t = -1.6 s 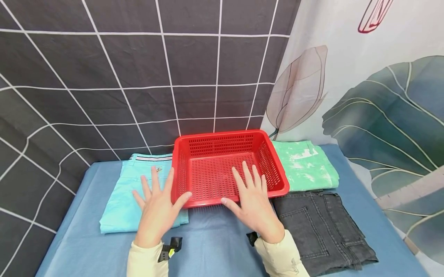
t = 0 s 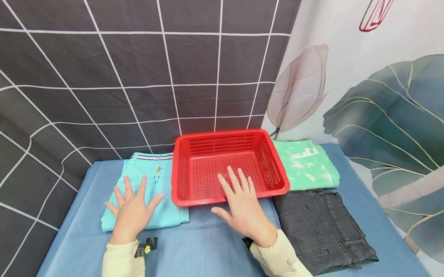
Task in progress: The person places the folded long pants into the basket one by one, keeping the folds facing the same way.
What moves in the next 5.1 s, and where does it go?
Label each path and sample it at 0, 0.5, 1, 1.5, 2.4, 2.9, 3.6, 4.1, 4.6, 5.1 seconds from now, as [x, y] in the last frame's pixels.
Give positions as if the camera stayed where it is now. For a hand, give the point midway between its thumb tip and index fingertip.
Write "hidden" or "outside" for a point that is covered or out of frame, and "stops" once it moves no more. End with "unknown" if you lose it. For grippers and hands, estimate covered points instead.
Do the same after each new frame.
left hand: [155, 187] [149, 195] [149, 202] [151, 207] [153, 211] [153, 212] [152, 217] [149, 219] [133, 223] [134, 223]

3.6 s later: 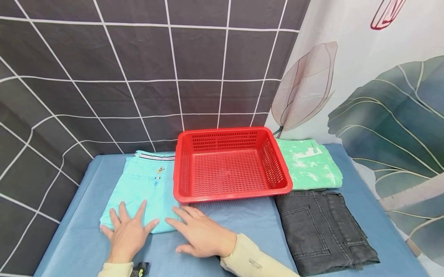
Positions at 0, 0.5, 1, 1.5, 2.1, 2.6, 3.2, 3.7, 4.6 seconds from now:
light blue folded pants: [147, 191] [145, 193] [144, 193] [144, 193] [143, 194] [143, 195] [141, 195] stops
left hand: [153, 213] [151, 215] [135, 218] [136, 218] [132, 217] [127, 215] [122, 213] [111, 216] [118, 217]
right hand: [172, 236] [168, 231] [170, 221] [172, 223] [165, 228] [160, 232] [158, 220] [162, 210] [167, 206]

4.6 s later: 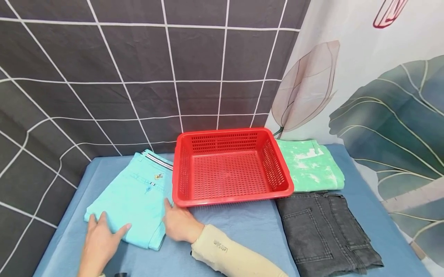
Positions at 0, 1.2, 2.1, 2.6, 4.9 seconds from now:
light blue folded pants: [137, 199] [133, 204] [131, 205] [129, 204] [117, 211]
left hand: [116, 221] [104, 219] [95, 221] [95, 220] [74, 228]
right hand: [166, 209] [162, 214] [162, 191] stops

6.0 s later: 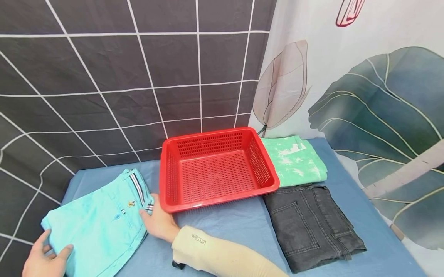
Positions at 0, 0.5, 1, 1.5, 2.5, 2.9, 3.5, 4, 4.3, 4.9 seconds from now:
light blue folded pants: [100, 225] [98, 225] [94, 224] [91, 220] [93, 214] [95, 212] [98, 211] [103, 206] [109, 202] [118, 197]
left hand: [54, 243] [55, 243] [52, 241] [46, 236] [48, 228] [48, 226] [51, 224] [57, 219] [66, 216] [77, 209]
right hand: [146, 202] [141, 205] [136, 207] [134, 204] [141, 198] [145, 198] [150, 197] [155, 194] [160, 193] [173, 190]

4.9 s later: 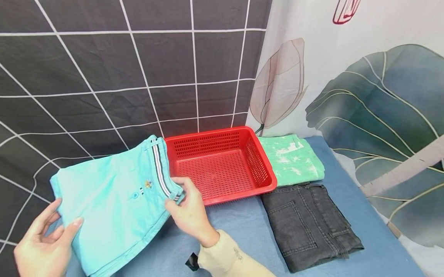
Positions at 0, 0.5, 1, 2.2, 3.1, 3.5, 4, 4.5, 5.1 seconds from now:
light blue folded pants: [113, 199] [124, 194] [132, 191] [149, 181] [163, 175] [168, 173] [174, 171] [179, 168] [185, 166]
left hand: [71, 212] [85, 204] [95, 201] [113, 186] [128, 176] [134, 172] [141, 167] [146, 163] [153, 162]
right hand: [169, 191] [181, 185] [188, 182] [203, 175] [213, 171] [217, 169] [222, 167] [225, 167] [230, 166]

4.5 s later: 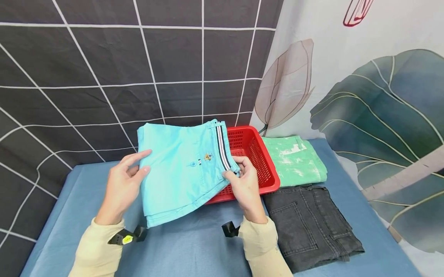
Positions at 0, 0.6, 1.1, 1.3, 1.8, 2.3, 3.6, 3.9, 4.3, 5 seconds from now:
light blue folded pants: [184, 165] [189, 164] [192, 162] [193, 161] [195, 160] [201, 160] [205, 163] stops
left hand: [151, 159] [158, 159] [163, 157] [164, 155] [166, 153] [172, 152] [176, 154] [177, 156] [183, 162] [186, 166]
right hand: [229, 166] [234, 165] [236, 165] [236, 165] [237, 163] [241, 162] stops

